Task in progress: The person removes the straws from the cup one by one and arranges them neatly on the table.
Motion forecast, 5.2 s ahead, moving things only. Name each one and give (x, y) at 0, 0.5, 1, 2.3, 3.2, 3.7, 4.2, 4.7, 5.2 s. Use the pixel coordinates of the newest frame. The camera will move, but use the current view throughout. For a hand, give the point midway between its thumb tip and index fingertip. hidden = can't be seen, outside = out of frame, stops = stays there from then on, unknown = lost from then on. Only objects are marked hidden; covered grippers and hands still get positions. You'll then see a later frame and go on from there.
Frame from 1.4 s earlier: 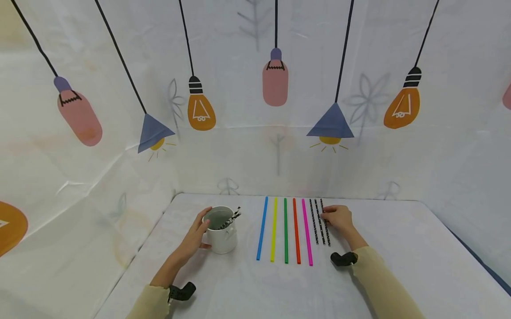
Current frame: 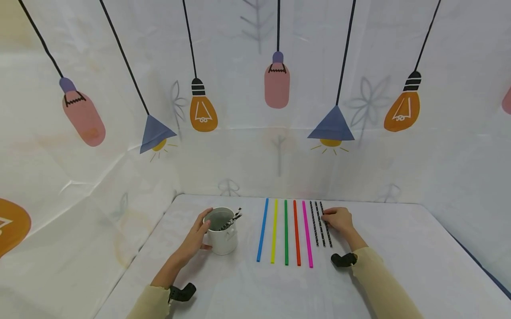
black patterned straw: hidden hidden hidden (228, 224) (275, 214) (328, 210) (342, 219) (341, 222) (335, 224)
right hand: (326, 217) (325, 212) (278, 201) (223, 229) (283, 207) (329, 194) (342, 200) (341, 207) (335, 210)

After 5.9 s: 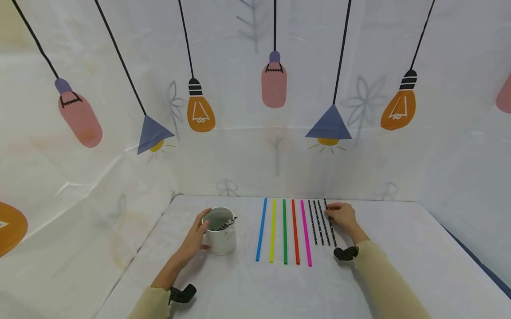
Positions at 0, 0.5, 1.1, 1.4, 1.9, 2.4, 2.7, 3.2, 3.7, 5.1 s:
right hand: (329, 212) (329, 212) (329, 212) (329, 213) (329, 213) (329, 213) (329, 212) (323, 202) (269, 199) (222, 230)

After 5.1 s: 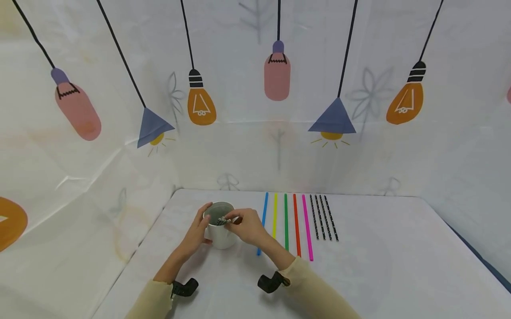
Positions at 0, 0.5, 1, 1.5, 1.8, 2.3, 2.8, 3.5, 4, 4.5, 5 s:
black and white striped straw: (227, 221) (226, 218) (261, 209) (311, 207) (331, 212) (348, 213) (350, 218) (347, 221) (341, 220) stops
right hand: (223, 225) (227, 218) (265, 198) (310, 192) (330, 197) (349, 197) (349, 204) (345, 209) (338, 209) stops

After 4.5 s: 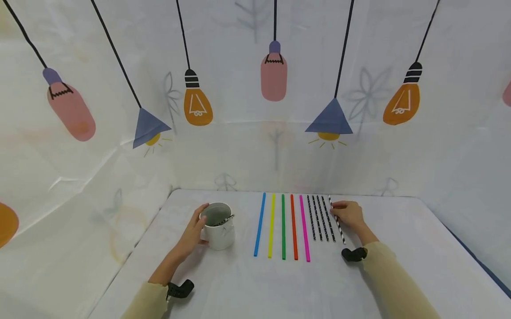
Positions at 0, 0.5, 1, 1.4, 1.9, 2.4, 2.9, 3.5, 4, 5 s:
right hand: (336, 210) (334, 210) (334, 210) (334, 210) (335, 211) (335, 211) (335, 207) (270, 196) (231, 218) (227, 221)

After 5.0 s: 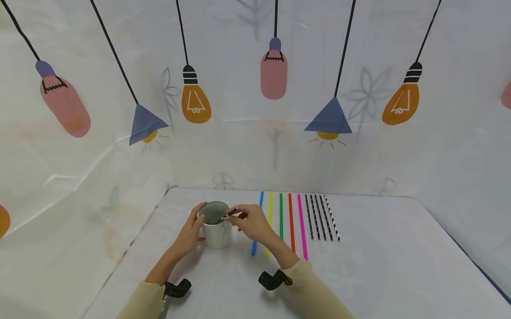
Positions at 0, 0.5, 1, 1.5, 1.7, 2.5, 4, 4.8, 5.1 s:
plain black straw: (228, 217) (246, 203) (288, 201) (317, 205) (325, 206) (343, 209) (340, 218) stops
right hand: (226, 219) (250, 197) (289, 179) (317, 195) (328, 198) (345, 203) (341, 213) stops

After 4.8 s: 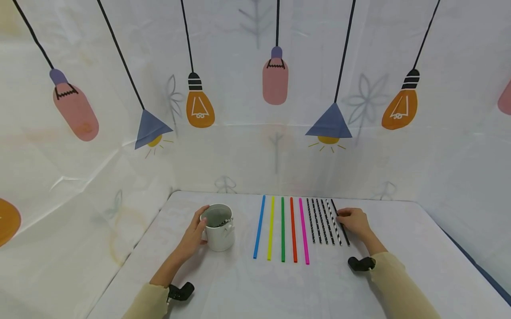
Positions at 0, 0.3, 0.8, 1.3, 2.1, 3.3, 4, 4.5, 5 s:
black patterned straw: (223, 223) (223, 223) (223, 223) (223, 223) (223, 223) (223, 223) (223, 223) (225, 219) (252, 200)
right hand: (341, 218) (341, 219) (341, 219) (342, 219) (342, 218) (249, 213) (223, 227) (226, 219) (262, 192)

